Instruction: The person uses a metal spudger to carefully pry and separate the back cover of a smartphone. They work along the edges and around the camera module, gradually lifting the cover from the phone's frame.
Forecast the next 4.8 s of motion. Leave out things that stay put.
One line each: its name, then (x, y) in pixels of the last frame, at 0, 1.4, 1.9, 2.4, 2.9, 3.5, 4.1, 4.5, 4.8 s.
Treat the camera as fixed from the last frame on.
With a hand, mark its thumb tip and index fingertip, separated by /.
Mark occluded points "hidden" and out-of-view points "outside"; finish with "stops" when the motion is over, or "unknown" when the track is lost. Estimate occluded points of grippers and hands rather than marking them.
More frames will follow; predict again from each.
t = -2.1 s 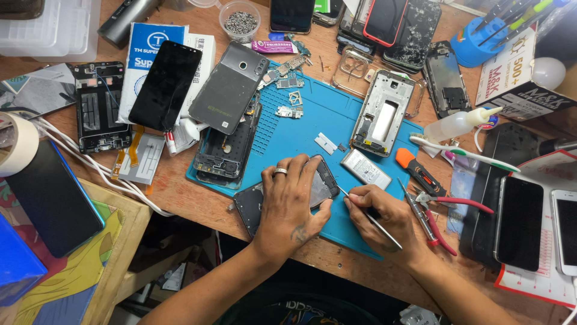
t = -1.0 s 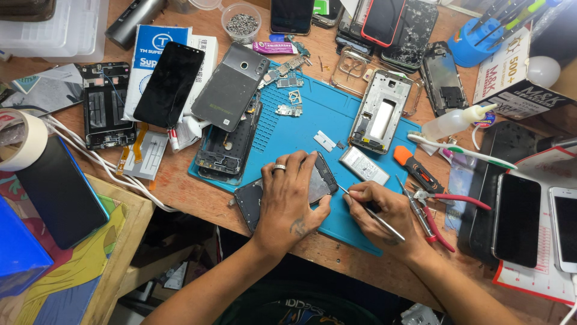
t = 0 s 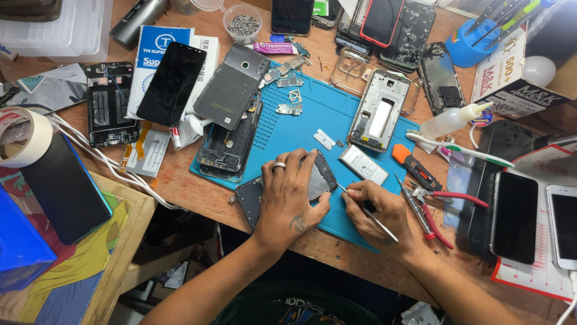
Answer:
thin metal spudger: (368, 213) (369, 204) (368, 197) (371, 204) (369, 202) (369, 201) (375, 201) (370, 201) (367, 199)
right hand: (344, 197)/(351, 195) (344, 193)/(346, 189) (342, 189)/(346, 184) (346, 193)/(352, 192) (343, 191)/(349, 189) (344, 190)/(350, 189) (348, 190)/(353, 188) (345, 190)/(350, 189) (342, 189)/(347, 187)

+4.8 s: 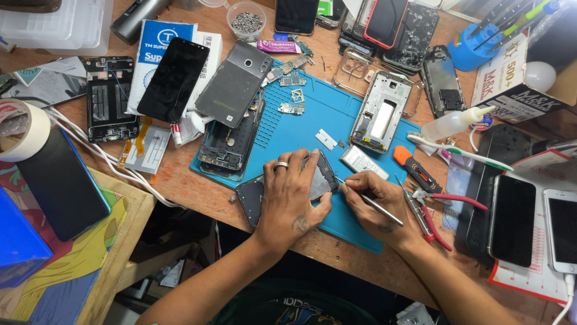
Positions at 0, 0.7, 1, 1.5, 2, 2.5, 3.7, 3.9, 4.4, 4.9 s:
left hand: (327, 197)/(314, 155) (327, 197)/(315, 155) (328, 197)/(316, 154) (328, 197)/(315, 154) (330, 197)/(316, 154) (329, 197)/(316, 154) (329, 198)/(317, 155) (329, 198)/(311, 145) (331, 202)/(309, 142) (330, 200)/(316, 148)
right hand: (343, 190)/(349, 188) (346, 189)/(351, 186) (344, 188)/(347, 187) (355, 189)/(354, 183) (346, 189)/(354, 190) (348, 191)/(355, 193) (343, 183)/(350, 183) (345, 181)/(353, 182) (344, 185)/(352, 186) (353, 185)/(359, 187)

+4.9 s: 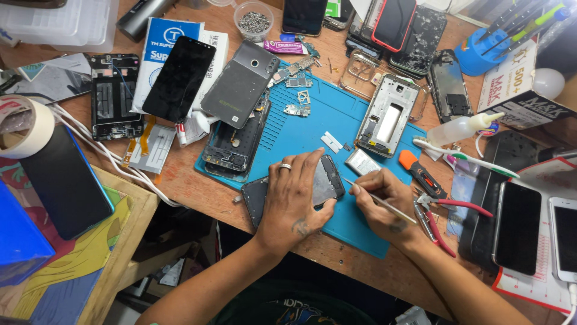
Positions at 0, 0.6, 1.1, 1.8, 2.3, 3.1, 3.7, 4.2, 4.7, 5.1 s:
thin metal spudger: (379, 200) (372, 200) (369, 203) (369, 202) (368, 206) (367, 207) (362, 197) (371, 204) (368, 203) (378, 200)
left hand: (333, 203)/(320, 150) (331, 202)/(319, 150) (330, 203)/(319, 150) (330, 203)/(320, 153) (331, 203)/(320, 155) (331, 206)/(319, 157) (333, 204)/(322, 156) (332, 205)/(320, 156) (332, 202)/(322, 155) (334, 194)/(327, 160)
right hand: (355, 187)/(362, 189) (349, 187)/(358, 190) (347, 188)/(355, 190) (346, 187)/(355, 189) (348, 193)/(353, 191) (349, 195)/(350, 191) (344, 184)/(347, 179) (351, 193)/(357, 191) (347, 192)/(352, 186) (357, 187)/(362, 190)

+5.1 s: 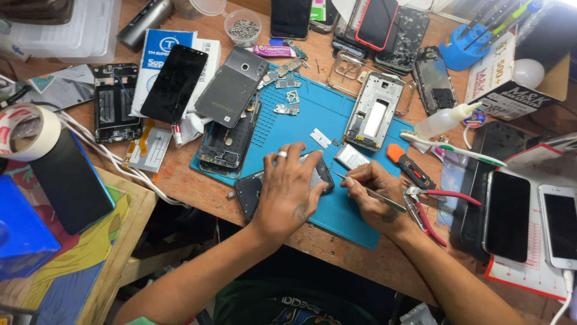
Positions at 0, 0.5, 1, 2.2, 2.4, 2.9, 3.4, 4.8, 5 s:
thin metal spudger: (370, 192) (368, 193) (365, 192) (364, 188) stops
left hand: (325, 187)/(317, 154) (321, 161)/(319, 161) (321, 153)/(315, 155) stops

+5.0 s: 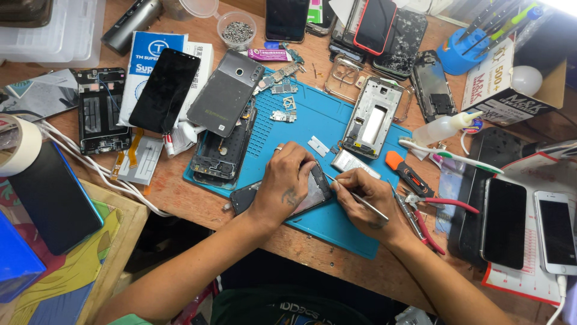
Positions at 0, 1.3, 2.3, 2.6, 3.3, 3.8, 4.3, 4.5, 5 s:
thin metal spudger: (357, 197) (357, 193) (356, 194) (354, 194) (353, 193) (352, 185) (349, 182) (360, 182) (364, 186)
right hand: (335, 186)/(343, 189) (333, 183)/(340, 183) (332, 182)/(342, 185) (331, 182)/(339, 184) (330, 180)/(339, 184) (331, 177)/(336, 176) (327, 174)/(332, 174) (339, 170)/(341, 173) (342, 174)/(347, 177)

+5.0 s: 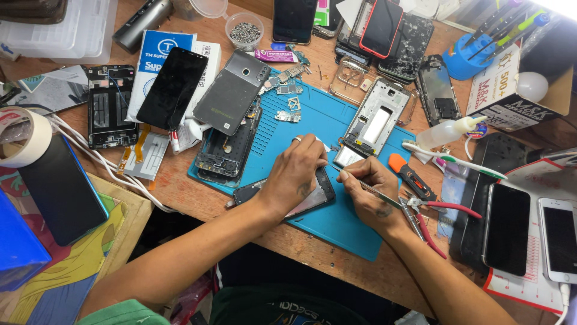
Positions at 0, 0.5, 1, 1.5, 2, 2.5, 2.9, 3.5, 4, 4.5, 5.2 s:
thin metal spudger: (366, 186) (354, 188) (353, 185) (354, 187) (358, 185) (356, 181) (359, 181) (356, 185) stops
left hand: (323, 159)/(320, 161) (312, 159)/(314, 157) (319, 149)/(314, 151) (318, 154)/(317, 151) (318, 151)/(318, 150) (318, 151)/(318, 150) (322, 159)/(323, 156) (315, 140)/(307, 148) (318, 151)/(314, 150) (317, 151)/(313, 151) (315, 153)/(319, 151)
right hand: (344, 173)/(349, 177) (333, 178)/(339, 178) stops

